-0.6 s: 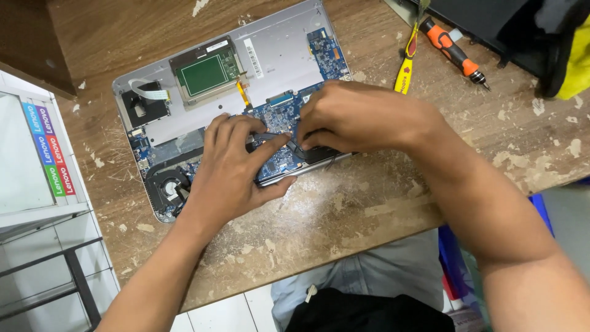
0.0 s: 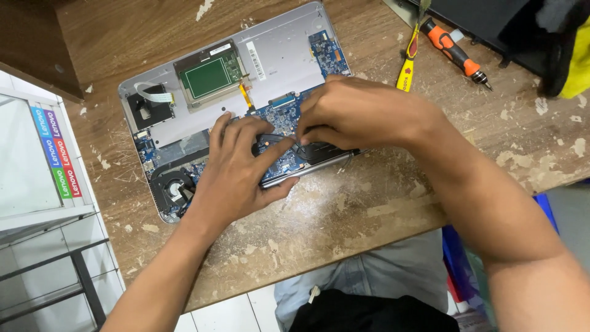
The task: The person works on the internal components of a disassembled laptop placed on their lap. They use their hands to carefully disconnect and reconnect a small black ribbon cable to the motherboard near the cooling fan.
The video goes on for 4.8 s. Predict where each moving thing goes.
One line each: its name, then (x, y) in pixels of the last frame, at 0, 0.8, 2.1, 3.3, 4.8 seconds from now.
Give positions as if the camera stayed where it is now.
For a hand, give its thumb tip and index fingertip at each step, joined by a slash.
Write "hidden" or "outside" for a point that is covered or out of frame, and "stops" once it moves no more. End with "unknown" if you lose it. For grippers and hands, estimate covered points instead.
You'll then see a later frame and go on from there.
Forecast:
left hand: (298, 181)/(292, 138) (297, 181)/(306, 140) (299, 180)/(293, 129) (299, 179)/(286, 144) (299, 180)/(305, 136)
right hand: (305, 139)/(307, 140) (312, 133)/(307, 136) (309, 146)/(311, 144) (315, 127)/(318, 129) (344, 131)/(337, 134)

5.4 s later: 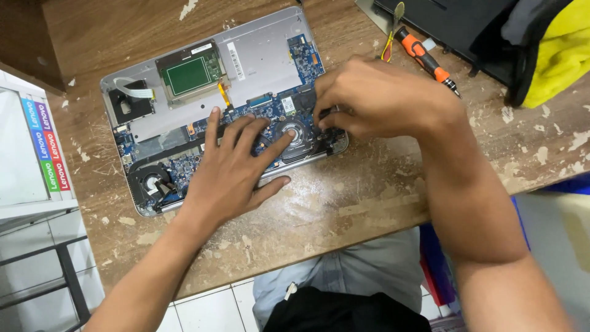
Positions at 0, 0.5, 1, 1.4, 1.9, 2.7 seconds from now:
open silver laptop with exposed motherboard: (222, 111) (222, 111) (222, 111) (211, 114) (204, 122) (202, 120)
thin black cable: (318, 129) (320, 128) (323, 100) (311, 104) (312, 138) (305, 134)
left hand: (290, 180)/(291, 132) (297, 172)/(309, 138) (296, 171)/(309, 140) (288, 175)/(296, 145) (292, 179)/(287, 138) (296, 178)/(286, 145)
right hand: (328, 125)/(326, 129) (333, 119)/(326, 127) (334, 97)/(343, 102) (321, 97)/(316, 100) (319, 131)/(311, 138) (311, 126)/(308, 132)

